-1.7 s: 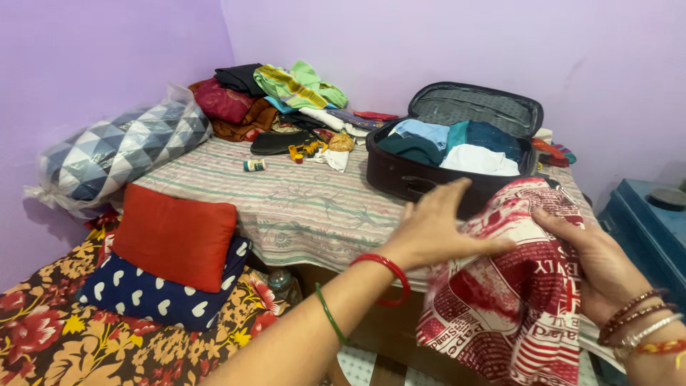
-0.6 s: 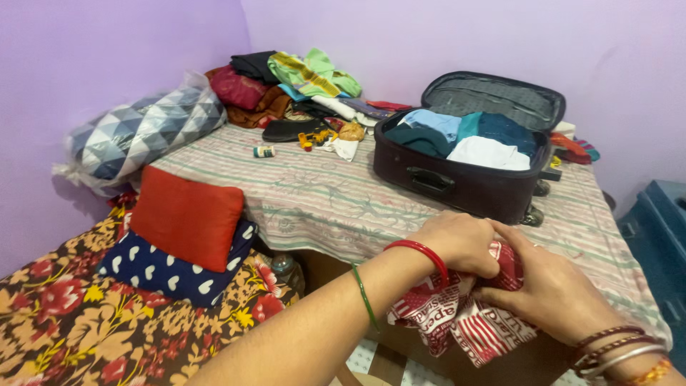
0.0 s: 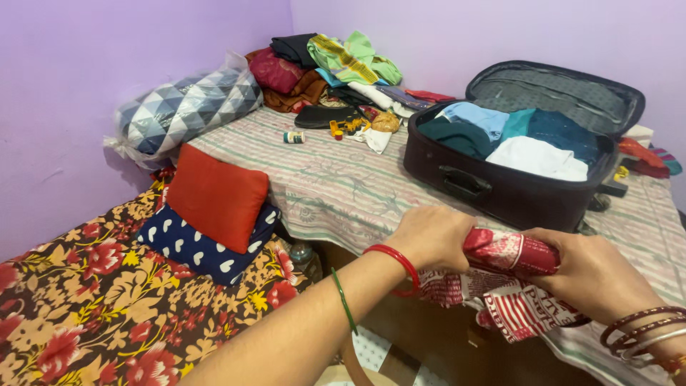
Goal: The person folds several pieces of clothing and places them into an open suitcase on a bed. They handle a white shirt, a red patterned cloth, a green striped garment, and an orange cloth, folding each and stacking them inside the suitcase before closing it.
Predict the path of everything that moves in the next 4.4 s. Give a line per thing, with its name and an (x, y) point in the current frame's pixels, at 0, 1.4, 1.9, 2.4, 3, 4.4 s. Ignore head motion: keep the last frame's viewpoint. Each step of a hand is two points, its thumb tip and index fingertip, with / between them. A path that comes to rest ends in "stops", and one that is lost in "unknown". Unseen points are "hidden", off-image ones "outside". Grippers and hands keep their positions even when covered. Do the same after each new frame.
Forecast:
red and white printed cloth: (506, 273) (519, 118) (531, 131) (520, 161) (510, 170) (526, 153)
left hand: (460, 262)/(460, 238) (478, 124)/(485, 111) (495, 133)/(498, 128) (476, 174)/(488, 166) (522, 179)/(524, 167) (559, 173)/(554, 159)
right hand: (525, 275)/(524, 243) (542, 124)/(539, 99) (553, 141)/(545, 118) (532, 186)/(532, 170) (523, 192)/(527, 170) (570, 177)/(587, 168)

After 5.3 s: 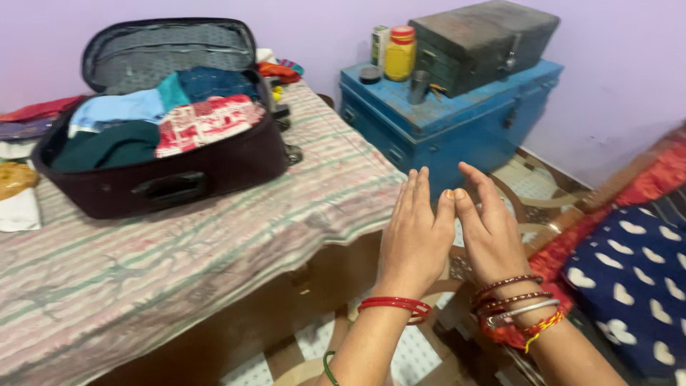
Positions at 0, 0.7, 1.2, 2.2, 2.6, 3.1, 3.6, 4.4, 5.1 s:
olive green striped garment: hidden outside outside outside outside (665, 346) outside outside outside
left hand: (449, 194)/(420, 169) outside/(678, 261) outside outside outside/(682, 327) outside/(672, 340) outside/(683, 333) outside outside
right hand: (458, 194)/(464, 171) outside outside outside (671, 347)/(656, 324) (655, 362)/(642, 336) (672, 340)/(663, 322) outside outside

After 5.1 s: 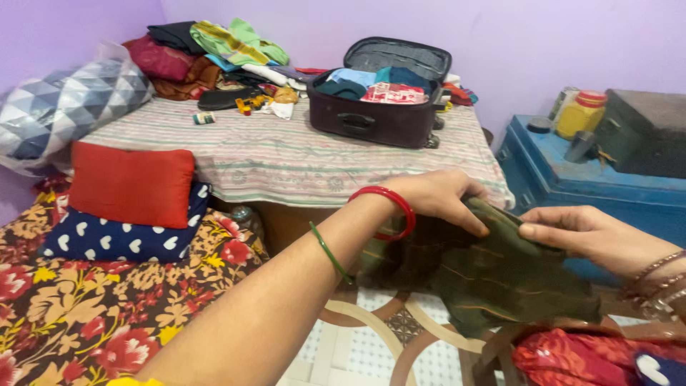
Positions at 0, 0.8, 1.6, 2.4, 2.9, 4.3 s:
olive green striped garment: (488, 268) (400, 143) (334, 89) (352, 69) (374, 62) (386, 86)
left hand: (481, 234)/(474, 220) (367, 126)/(368, 118) (342, 99)/(340, 91) (340, 80)/(334, 96) (356, 72)/(345, 69) (399, 109)/(401, 99)
right hand: (518, 229)/(517, 236) (412, 135)/(405, 116) (351, 95)/(349, 85) (370, 59)/(367, 44) (405, 63)/(405, 51) (402, 106)/(405, 95)

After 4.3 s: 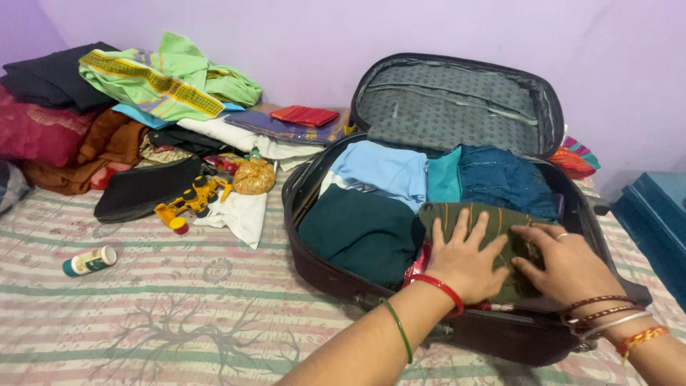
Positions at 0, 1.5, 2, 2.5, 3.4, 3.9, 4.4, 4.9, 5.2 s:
olive green striped garment: (488, 244) (488, 269) stops
left hand: (507, 273)/(505, 233) outside unknown
right hand: (512, 260)/(514, 227) outside unknown

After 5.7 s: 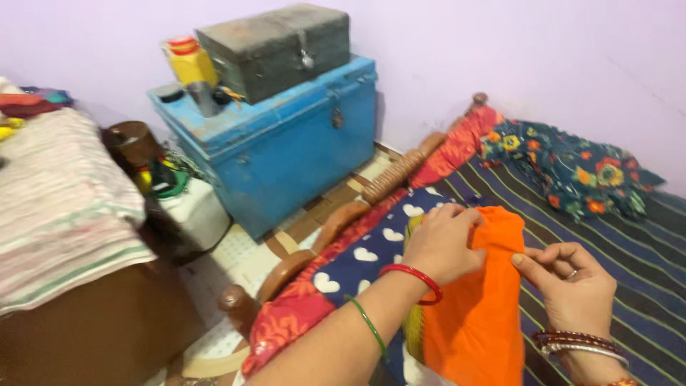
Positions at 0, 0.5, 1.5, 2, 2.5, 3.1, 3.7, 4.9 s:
orange cloth: (477, 306) (329, 327) outside outside outside outside outside outside
left hand: (482, 253)/(478, 222) (348, 222)/(353, 189) outside outside outside outside outside outside
right hand: (524, 259)/(540, 259) (398, 230)/(401, 205) outside outside outside outside outside outside

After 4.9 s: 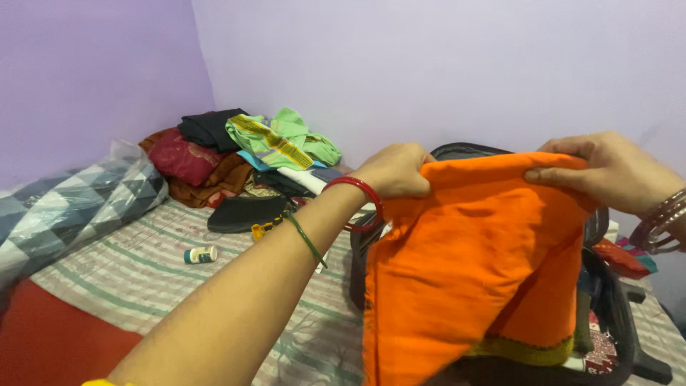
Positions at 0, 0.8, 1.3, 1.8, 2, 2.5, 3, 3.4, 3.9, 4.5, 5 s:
orange cloth: (477, 263) (508, 198) (506, 237) (505, 243) (505, 247) (492, 261) (490, 262) (503, 261) (509, 246) stops
dark suitcase with lid: (493, 268) (493, 268) (493, 268) (493, 268) (493, 268) (493, 268) (493, 268) (493, 268) (493, 268) (478, 232) (490, 220)
left hand: (425, 193)/(436, 181) (485, 136)/(494, 133) (469, 265)/(488, 253) (514, 281)/(505, 254) (520, 292)/(509, 260) (502, 307)/(491, 276) (502, 309)/(492, 281) (515, 264)/(490, 259) (547, 226)/(529, 220) (555, 229)/(542, 218) (557, 223)/(544, 215)
right hand: (533, 179)/(542, 174) (589, 135)/(591, 123) (567, 294)/(558, 277) (541, 270)/(543, 261) (513, 270)/(520, 232) (504, 306)/(498, 277) (509, 309)/(494, 280) (526, 268)/(525, 260) (583, 221)/(595, 220) (573, 232)/(608, 228) (588, 215)/(600, 213)

